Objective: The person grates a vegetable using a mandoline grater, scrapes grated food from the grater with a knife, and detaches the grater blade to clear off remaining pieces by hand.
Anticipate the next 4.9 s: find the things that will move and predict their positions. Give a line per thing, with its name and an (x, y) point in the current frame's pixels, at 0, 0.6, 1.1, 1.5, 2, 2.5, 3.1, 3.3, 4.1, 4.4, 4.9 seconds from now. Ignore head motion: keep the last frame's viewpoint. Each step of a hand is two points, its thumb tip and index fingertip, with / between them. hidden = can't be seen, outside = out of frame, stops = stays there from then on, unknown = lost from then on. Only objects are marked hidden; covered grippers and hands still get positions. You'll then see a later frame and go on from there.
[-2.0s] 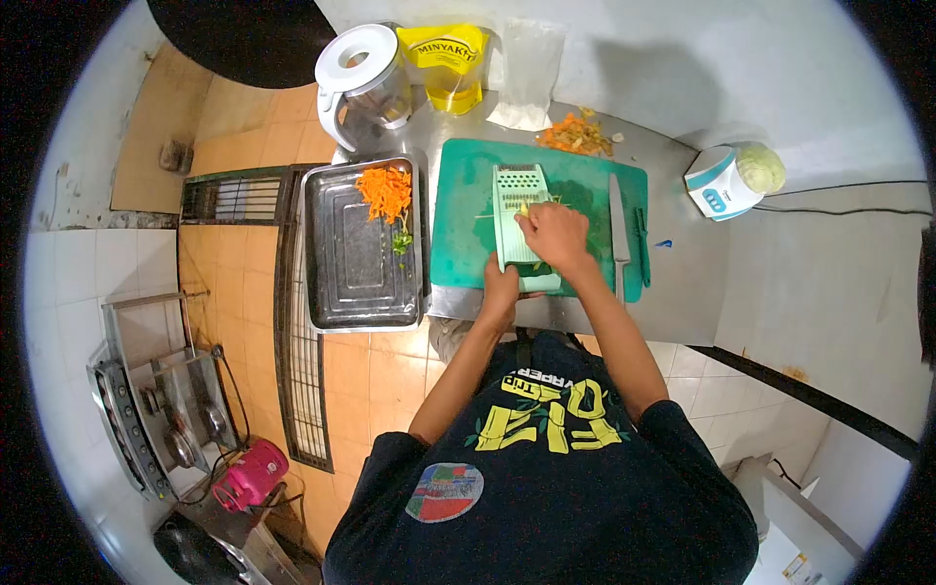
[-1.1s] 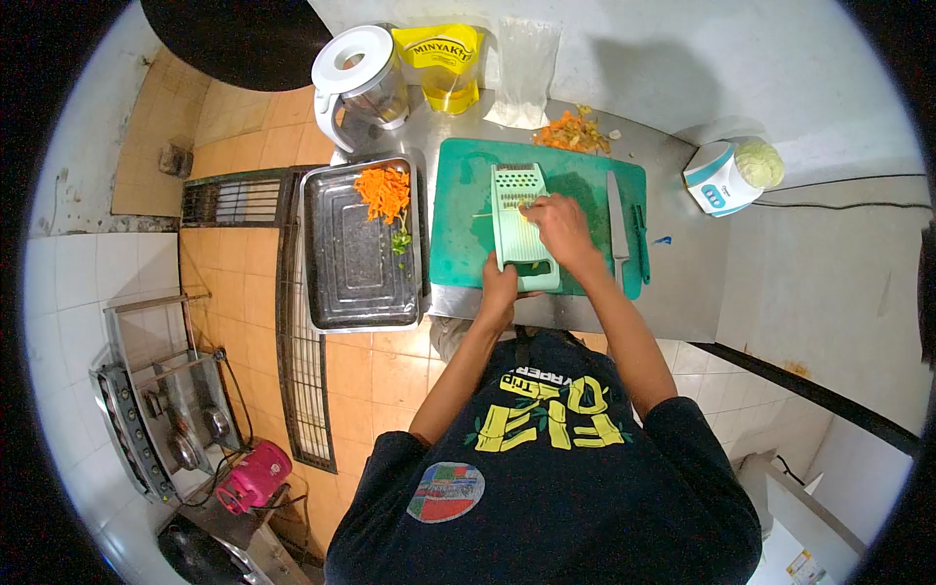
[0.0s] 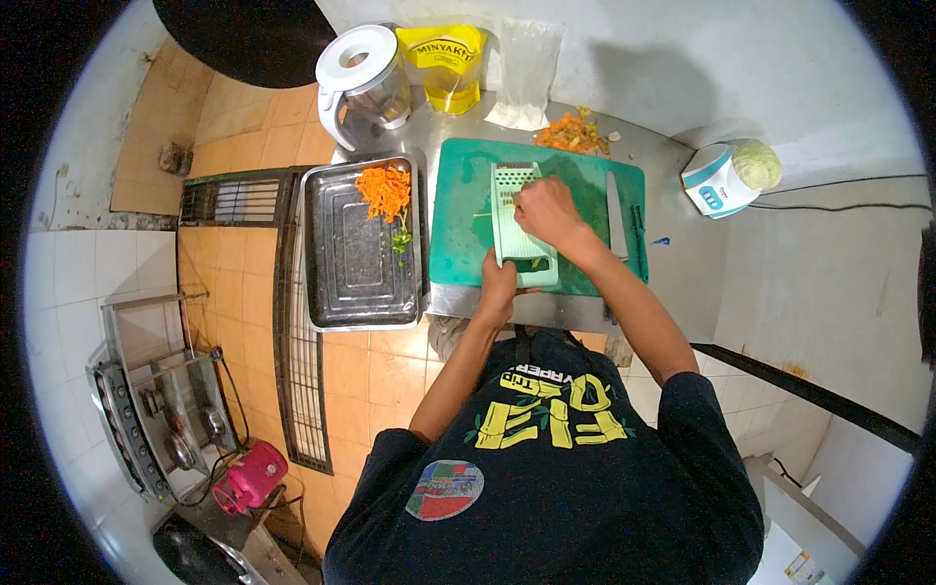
small pale yellow vegetable piece: (526, 186) (518, 200) (520, 192) (518, 191) (519, 191) (520, 193) (513, 201) (513, 205) (514, 194) hidden hidden
right hand: (522, 206)/(527, 206) (519, 201)/(522, 202) (532, 191)/(529, 187) (527, 192)/(522, 186) (534, 191)/(525, 182) (517, 193)/(517, 190) (521, 203)/(517, 197) (519, 210)/(517, 201) (516, 196)/(513, 189) (513, 186)/(511, 179) (509, 190)/(508, 182)

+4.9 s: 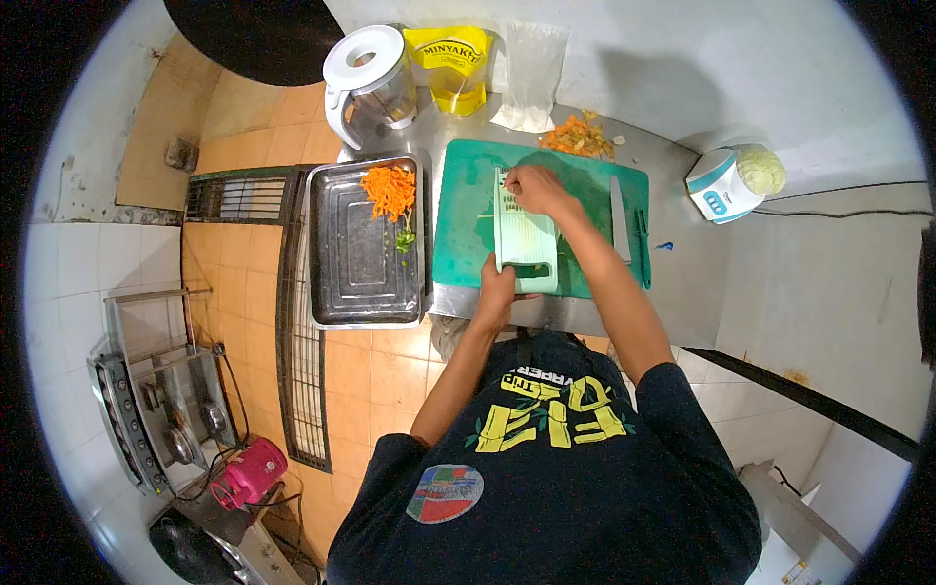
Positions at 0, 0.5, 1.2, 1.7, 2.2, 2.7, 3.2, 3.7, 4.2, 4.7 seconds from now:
right hand: (513, 192)/(512, 184) (520, 189)/(514, 182) (527, 203)/(519, 195) (515, 208)/(521, 206) (514, 207)/(517, 203) (521, 210)/(519, 205) (517, 211)/(516, 204) (518, 202)/(517, 197) (520, 189)/(518, 184) (519, 208)/(518, 205)

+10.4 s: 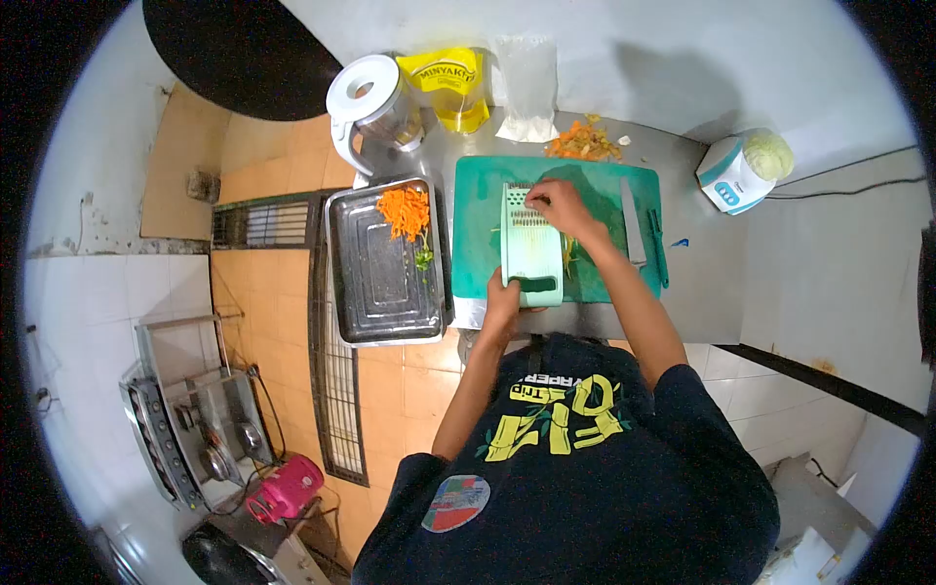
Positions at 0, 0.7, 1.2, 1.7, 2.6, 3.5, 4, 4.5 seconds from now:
right hand: (530, 205)/(530, 201) (535, 225)/(528, 223) (529, 223)/(526, 222) (535, 218)/(536, 212) (538, 227)/(542, 220) (534, 217)/(539, 212) (523, 224)/(533, 220) (530, 227)/(535, 223)

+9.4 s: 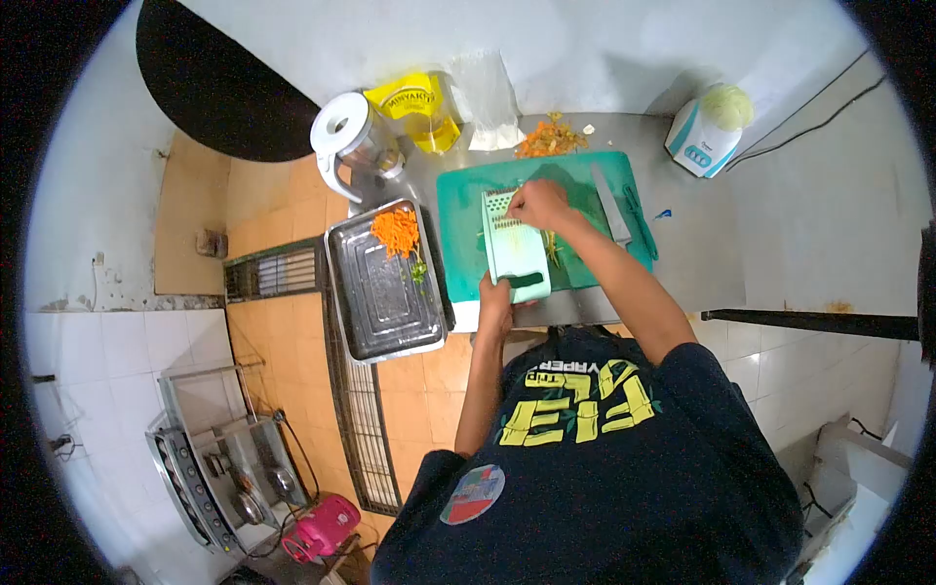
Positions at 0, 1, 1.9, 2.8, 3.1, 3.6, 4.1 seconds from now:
mint green mandoline grater: (515, 246) (489, 248) (498, 250) (512, 253) (516, 257) (517, 269) (519, 273)
large steel kitchen knife: (614, 222) (619, 221) (590, 249) (581, 248) (590, 248) (609, 241) (609, 228)
left hand: (508, 280)/(509, 262) (476, 295)/(472, 271) (479, 298)/(474, 272) (499, 300)/(497, 274) (495, 304)/(493, 279) (474, 307)/(476, 286) (472, 303)/(482, 281)
right hand: (513, 213)/(511, 209) (619, 257)/(623, 230) (610, 282)/(596, 251) (618, 282)/(603, 258) (637, 268)/(625, 253) (653, 228)/(643, 229) (647, 209)/(642, 208)

